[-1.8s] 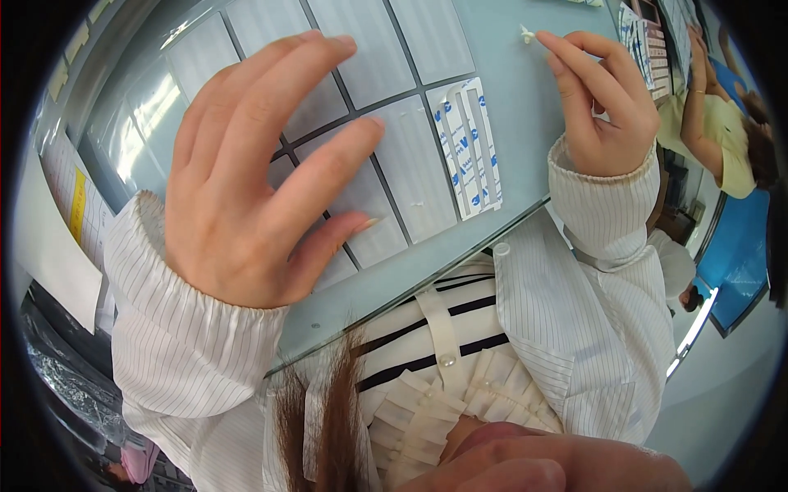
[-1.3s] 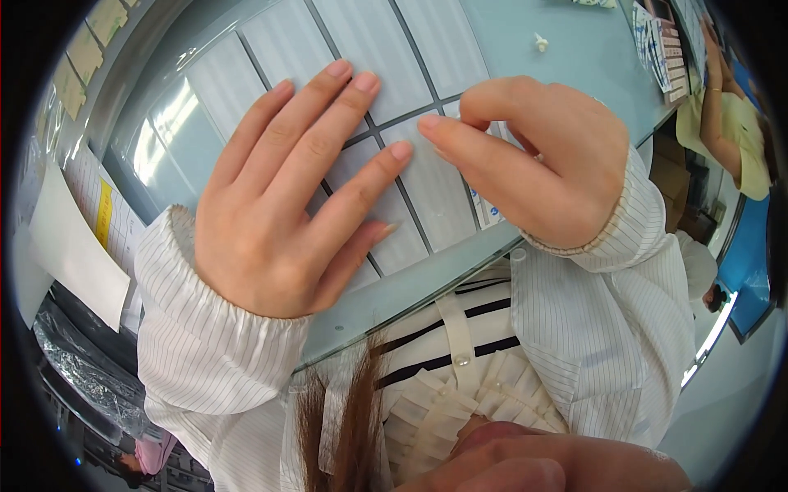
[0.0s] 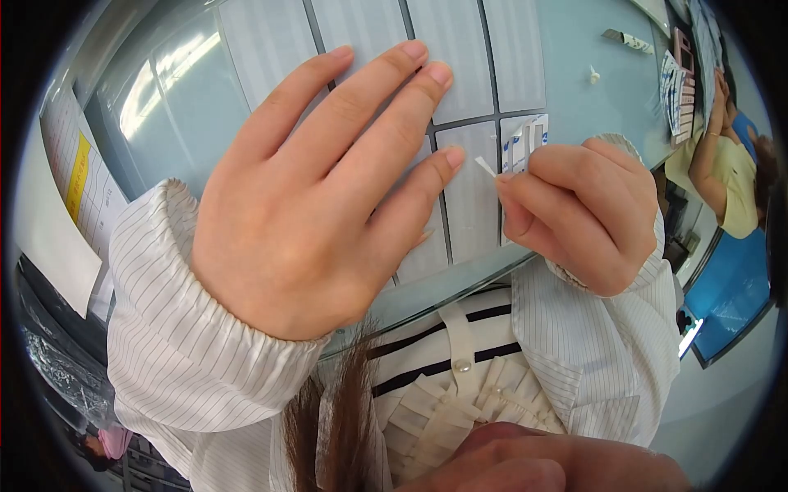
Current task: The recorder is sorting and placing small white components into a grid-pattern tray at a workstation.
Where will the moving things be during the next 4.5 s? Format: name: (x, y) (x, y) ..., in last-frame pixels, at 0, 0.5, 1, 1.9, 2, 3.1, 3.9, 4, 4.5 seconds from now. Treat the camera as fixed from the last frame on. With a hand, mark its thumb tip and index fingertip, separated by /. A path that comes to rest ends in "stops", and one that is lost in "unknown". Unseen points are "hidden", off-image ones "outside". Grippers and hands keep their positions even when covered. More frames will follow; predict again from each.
thin white adhesive strip: (486, 167) (479, 173) (480, 177) (491, 211) (491, 212) (505, 200) (507, 256) (508, 259) (537, 236)
left hand: (385, 224)/(440, 149) (386, 218)/(435, 142) (382, 221)/(433, 141) (383, 218)/(432, 140) (384, 218)/(433, 139) (383, 217)/(442, 141) (362, 190)/(424, 116) (359, 187)/(423, 115) unknown
right hand: (510, 190)/(522, 175) (520, 242)/(524, 218) (514, 180)/(494, 157) (510, 236)/(516, 229) (509, 241)/(517, 232) (489, 219)/(500, 189) (498, 260)/(537, 286) (499, 263)/(541, 295) (517, 217)/(572, 234)

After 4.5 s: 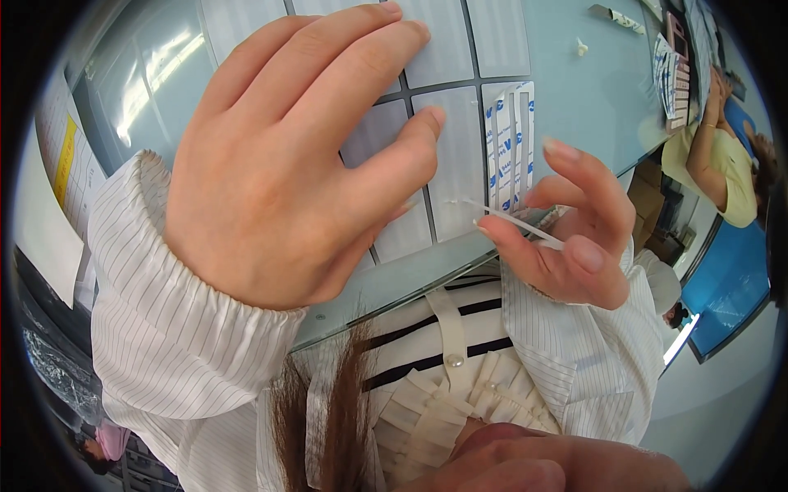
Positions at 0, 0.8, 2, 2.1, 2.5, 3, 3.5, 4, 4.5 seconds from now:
thin white adhesive strip: (517, 223) (517, 243) (584, 241) (645, 195) (583, 42) hidden hidden hidden hidden
right hand: (498, 208)/(553, 219) (489, 260)/(480, 219) (512, 219)/(634, 200) (544, 192)/(648, 145) (581, 74)/(591, 50) (597, 88)/(602, 67) (603, 75)/(608, 47) (604, 144)/(625, 125) (526, 132)/(517, 103)

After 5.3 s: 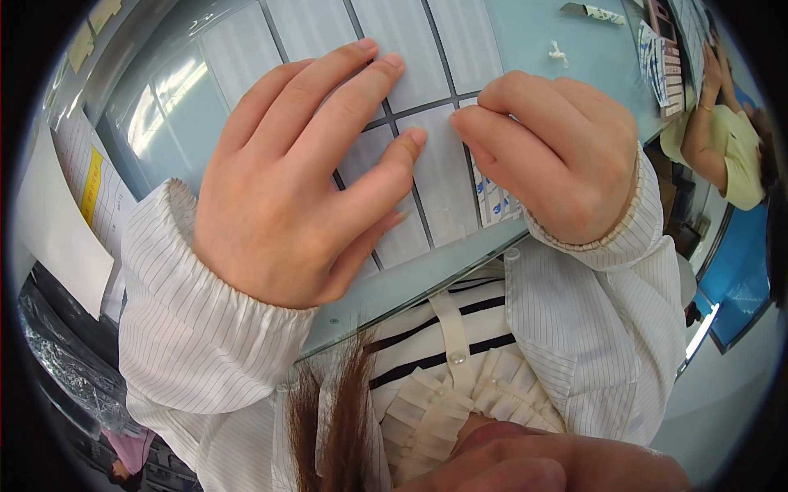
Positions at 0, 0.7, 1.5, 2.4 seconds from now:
right hand: (495, 143)/(473, 112) (505, 163)/(502, 149) (496, 145)/(487, 129) (496, 152)/(470, 122)

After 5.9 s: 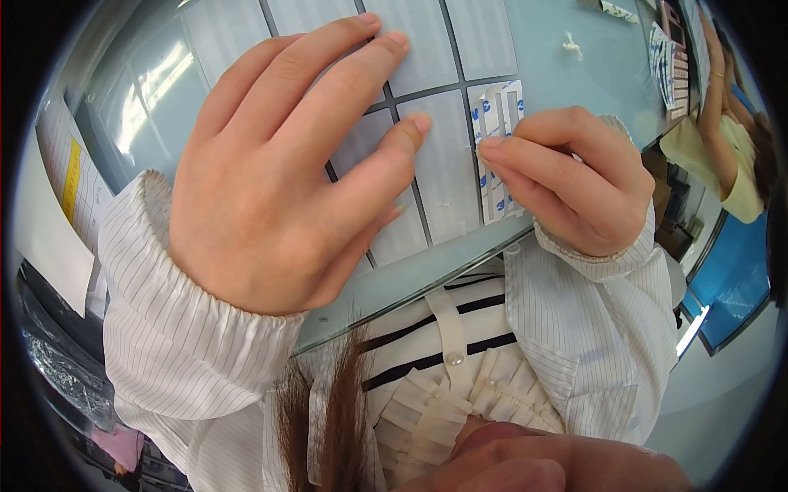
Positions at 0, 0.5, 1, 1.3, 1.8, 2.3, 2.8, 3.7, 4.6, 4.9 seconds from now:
right hand: (504, 165)/(493, 142) (500, 164)/(488, 143) (510, 182)/(503, 150) (508, 172)/(501, 154) (525, 184)/(491, 142) (521, 180)/(497, 143) (499, 160)/(492, 149) (539, 150)/(536, 133) (568, 96)/(568, 67) (587, 65)/(600, 56)

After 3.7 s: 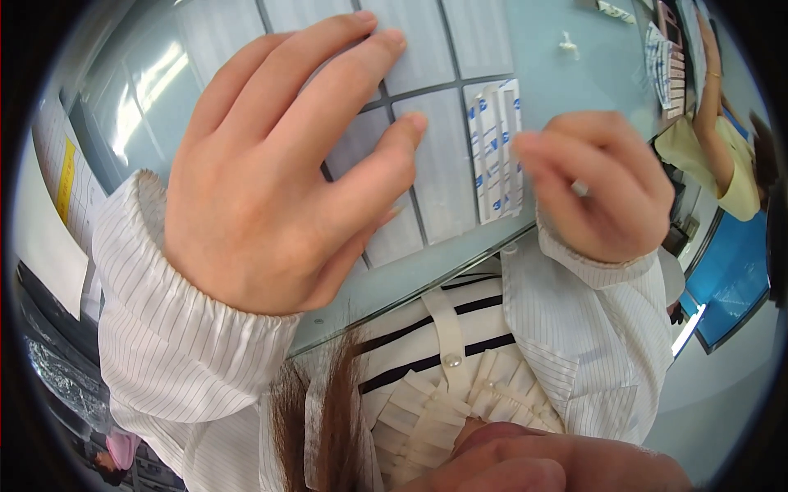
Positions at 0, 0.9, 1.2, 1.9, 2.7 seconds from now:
crumpled wad of white adhesive scraps: (568, 46) (551, 43) (566, 45) stops
left hand: (338, 208)/(392, 125) (329, 199)/(379, 125) (328, 200)/(381, 124) (348, 198)/(415, 140) (346, 188)/(423, 141)
right hand: (534, 149)/(532, 132) (563, 95)/(563, 66) (582, 64)/(595, 55) (486, 173)/(486, 152) (496, 187)/(495, 156)

